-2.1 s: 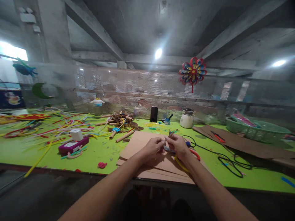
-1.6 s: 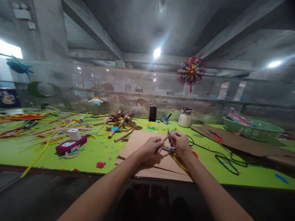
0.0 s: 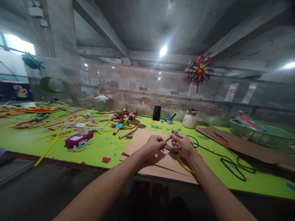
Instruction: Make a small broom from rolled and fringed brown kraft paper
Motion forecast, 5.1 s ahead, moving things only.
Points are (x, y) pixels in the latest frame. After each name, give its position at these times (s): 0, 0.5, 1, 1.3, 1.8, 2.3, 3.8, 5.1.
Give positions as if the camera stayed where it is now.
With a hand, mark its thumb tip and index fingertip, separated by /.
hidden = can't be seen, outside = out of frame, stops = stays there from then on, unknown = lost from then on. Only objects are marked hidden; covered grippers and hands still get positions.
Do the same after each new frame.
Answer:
pleated brown paper strip: (170, 138) (171, 136) (170, 139) (166, 140) (166, 139) (162, 142) (151, 125) (142, 126)
left hand: (169, 142)/(165, 147) (168, 141)/(166, 146) (166, 144)/(165, 148) (162, 145)/(161, 148) (162, 144)/(163, 148) (162, 145)/(163, 147) (149, 129)/(151, 130) (128, 133)/(127, 132)
right hand: (171, 135)/(172, 137) (167, 139)/(167, 140) (166, 139)/(166, 142) (163, 143)/(162, 145) (165, 141)/(163, 143) (163, 143)/(159, 142) (162, 135)/(160, 138) (135, 133)/(134, 132)

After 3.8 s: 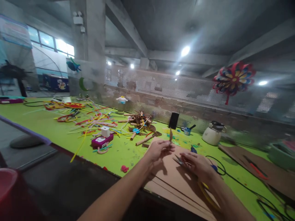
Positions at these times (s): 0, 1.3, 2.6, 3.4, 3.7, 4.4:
pleated brown paper strip: (171, 136) (160, 132) stops
left hand: (172, 144)/(173, 145) (145, 139)/(145, 137) (146, 139)/(149, 139) (188, 160)/(190, 163) unknown
right hand: (185, 153)/(182, 154) (152, 139)/(151, 138) (157, 143)/(154, 143) (213, 158)/(207, 155) (292, 187)/(285, 184) (259, 191)/(255, 187)

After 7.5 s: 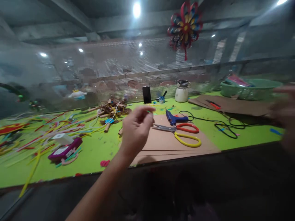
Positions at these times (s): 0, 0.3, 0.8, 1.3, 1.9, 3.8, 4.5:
large dark kraft paper sheet: (233, 106) (233, 106) (245, 90) (242, 91) (196, 101) stops
left hand: (157, 120)/(161, 117) (164, 130)/(168, 131) unknown

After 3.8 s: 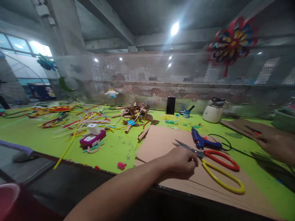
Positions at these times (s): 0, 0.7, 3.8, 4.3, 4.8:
rolled brown paper tube: (144, 133) (144, 133) hidden (136, 129) (137, 126)
left hand: (192, 164)/(199, 167) (173, 147)/(173, 152) (142, 130)/(143, 129) (136, 124)/(137, 122) (136, 121)/(135, 118)
right hand: (253, 139)/(252, 141) (209, 147)/(207, 149) (177, 150)/(171, 148) (143, 137)/(142, 137) (141, 135)/(141, 135)

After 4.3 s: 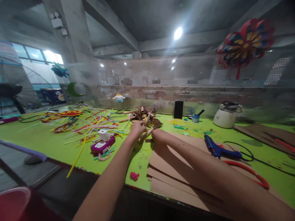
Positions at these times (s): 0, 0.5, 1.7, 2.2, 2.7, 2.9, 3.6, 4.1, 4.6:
pleated brown paper strip: hidden hidden (163, 141) (179, 136) (178, 140) (178, 141) (187, 141) (192, 138) (190, 137)
rolled brown paper tube: (147, 134) (147, 131) (154, 134) (151, 131) (156, 135) (156, 136) (157, 138) (157, 141) (157, 141)
left hand: (146, 129)/(147, 126) (147, 126)/(146, 123) (154, 140)/(153, 135) (151, 133)/(147, 133) (155, 139)/(153, 140) (153, 143)/(153, 143) (192, 139)/(188, 144) (196, 139)/(193, 144) (187, 136)/(185, 141)
right hand: (154, 142)/(153, 142) (152, 140)/(151, 140) (166, 145)/(161, 144) (181, 142)/(178, 139) (181, 145)/(177, 144) (182, 149)/(177, 146) (191, 142)/(190, 146) (199, 137)/(195, 136) (198, 141)/(195, 138)

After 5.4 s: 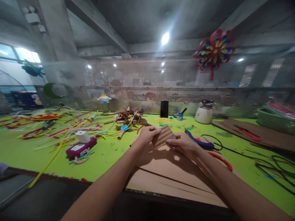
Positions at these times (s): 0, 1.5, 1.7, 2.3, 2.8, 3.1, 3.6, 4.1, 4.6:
pleated brown paper strip: (163, 138) (166, 145) (165, 146) (165, 146) (165, 140) (169, 137) (172, 137) (171, 136) (168, 138)
pleated brown paper strip: hidden (139, 130) (140, 131) (140, 131) (158, 121) (178, 121) (172, 125) (169, 124) (172, 126)
left hand: (162, 131)/(159, 136) (139, 138)/(138, 138) unknown
right hand: (167, 142)/(167, 141) (172, 141)/(167, 134) (171, 142)/(166, 139) (172, 141)/(167, 138) (172, 131)/(169, 135) (174, 127)/(171, 131) (171, 131)/(171, 138) (173, 129)/(171, 133) (173, 131)/(171, 134)

